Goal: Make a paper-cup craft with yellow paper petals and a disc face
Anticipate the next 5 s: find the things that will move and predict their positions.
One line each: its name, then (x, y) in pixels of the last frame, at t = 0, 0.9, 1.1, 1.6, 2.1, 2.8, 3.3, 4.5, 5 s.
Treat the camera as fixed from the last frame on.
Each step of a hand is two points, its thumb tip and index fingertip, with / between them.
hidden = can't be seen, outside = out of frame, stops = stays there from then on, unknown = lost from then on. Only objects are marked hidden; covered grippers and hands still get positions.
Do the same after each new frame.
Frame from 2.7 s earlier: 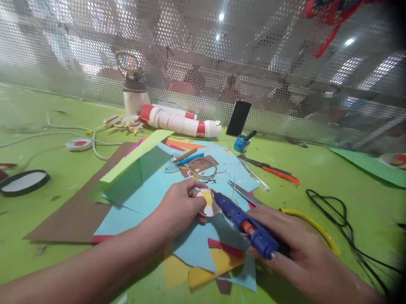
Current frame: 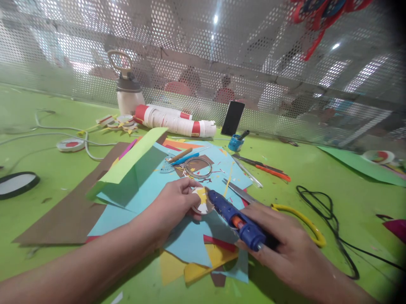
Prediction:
blue hot glue gun: (237, 220) (238, 219) (236, 220) (238, 220) (237, 220) (235, 219) (235, 219) (249, 206) (253, 186)
right hand: (242, 239)/(236, 224) (244, 238)/(237, 224) (244, 239)/(236, 224) (243, 239)/(237, 224) (246, 237)/(239, 222) (244, 236)/(239, 227) (244, 236)/(238, 226) (247, 220)/(245, 207) (261, 194)/(257, 182)

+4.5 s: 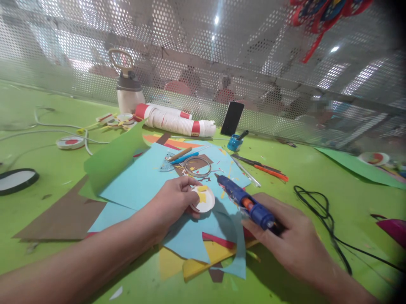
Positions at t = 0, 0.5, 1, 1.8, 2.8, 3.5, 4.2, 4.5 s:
blue hot glue gun: (247, 203) (251, 185) hidden hidden (255, 193) stops
white paper disc with yellow cutouts: (203, 198) (204, 199) (208, 210) (207, 211) (208, 205) (209, 206) stops
left hand: (201, 203)/(204, 190) (202, 203)/(205, 189) (205, 212)/(211, 198) (202, 211)/(209, 193) (207, 209)/(211, 194) stops
right hand: (245, 217)/(243, 205) (259, 193)/(256, 181) (212, 202)/(209, 199) (218, 196)/(218, 201) (215, 194)/(218, 195) (216, 191)/(218, 194) stops

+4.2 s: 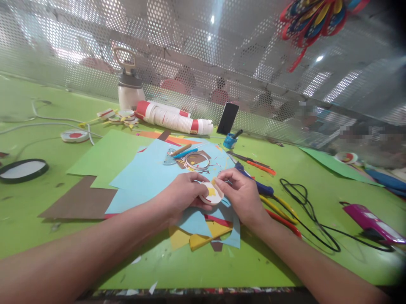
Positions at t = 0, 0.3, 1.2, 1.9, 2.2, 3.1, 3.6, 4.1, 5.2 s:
left hand: (211, 193)/(211, 183) (212, 194)/(212, 184) (210, 197)/(212, 187) (209, 201)/(213, 190) (209, 201)/(214, 191) (210, 201)/(214, 192) (210, 202)/(214, 192) (211, 201)/(214, 192) (213, 191)/(214, 184)
right hand: (217, 179)/(218, 182) (217, 180)/(219, 183) (216, 189)/(216, 190) (217, 192)/(217, 198) (218, 193)/(217, 199) (217, 193)/(217, 200) (216, 193)/(217, 199) (216, 191)/(217, 196) (220, 190)/(212, 181)

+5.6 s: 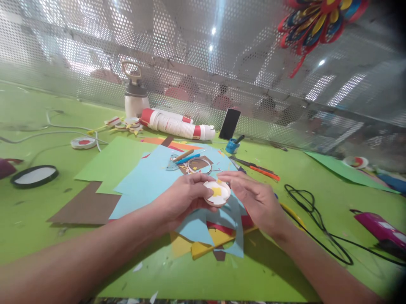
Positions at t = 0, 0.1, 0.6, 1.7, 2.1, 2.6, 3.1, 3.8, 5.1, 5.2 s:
blue hot glue gun: (242, 172) (242, 172) (242, 172) (242, 172) (242, 172) (242, 172) (242, 172) hidden (267, 165) (261, 176)
white paper disc with yellow cutouts: (217, 193) (218, 192) (217, 191) (218, 201) (217, 204) (215, 194) (214, 193) (211, 187) (207, 186) (206, 187)
left hand: (216, 195)/(218, 185) (216, 194)/(218, 183) (220, 193)/(218, 181) (219, 201)/(218, 184) (218, 204)/(220, 186) (221, 200)/(217, 182) (218, 199)/(219, 184) (214, 193)/(217, 180) (211, 189)/(210, 177) (210, 190)/(209, 177)
right hand: (231, 186)/(218, 183) (234, 182)/(219, 182) (238, 178)/(222, 175) (234, 177)/(229, 166) (222, 198)/(215, 178) (221, 193)/(221, 175) (220, 191)/(220, 176) (237, 177)/(234, 172) (266, 183)/(260, 179) (262, 196)/(255, 190)

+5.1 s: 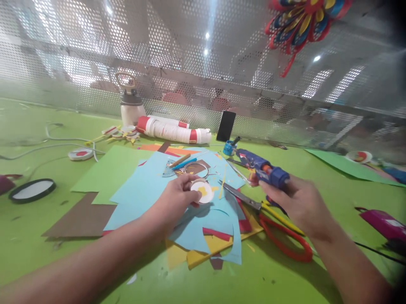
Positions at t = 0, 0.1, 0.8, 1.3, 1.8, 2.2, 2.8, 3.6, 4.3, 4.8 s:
blue hot glue gun: (260, 167) (255, 179) (235, 204) (234, 206) (230, 210) stops
left hand: (205, 195)/(205, 181) (204, 196)/(204, 181) (204, 198)/(205, 187) (201, 199)/(205, 187) (200, 201)/(203, 188) stops
right hand: (260, 186)/(255, 181) (256, 199)/(249, 193) (247, 221)/(232, 203) (247, 223)/(232, 203) (244, 224)/(231, 206) (245, 225)/(233, 207) (244, 226)/(232, 209) (245, 225)/(232, 209) (246, 225)/(233, 209) (247, 224)/(234, 212)

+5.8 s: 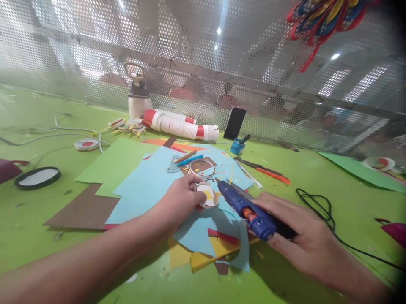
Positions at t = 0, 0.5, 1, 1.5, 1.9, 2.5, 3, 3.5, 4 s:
blue hot glue gun: (246, 210) (248, 197) (257, 172) (259, 169) (270, 177) stops
white paper disc with yellow cutouts: (207, 195) (208, 196) (208, 190) (209, 190) (211, 195) (215, 201) (215, 202) (213, 206) (213, 213)
left hand: (208, 200)/(209, 187) (209, 201)/(209, 191) (210, 194)/(209, 180) (210, 195)/(209, 179) (214, 201)/(214, 185) (219, 207)/(220, 193) (217, 208)/(220, 194) (217, 203)/(220, 198) (216, 211)/(222, 207)
right hand: (259, 225)/(248, 210) (258, 210)/(248, 196) (257, 180)/(256, 172) (262, 176)/(262, 173) (249, 179)/(246, 178) (221, 207)/(222, 208) (223, 204)/(223, 210) (226, 204)/(223, 210) (230, 215)/(231, 219)

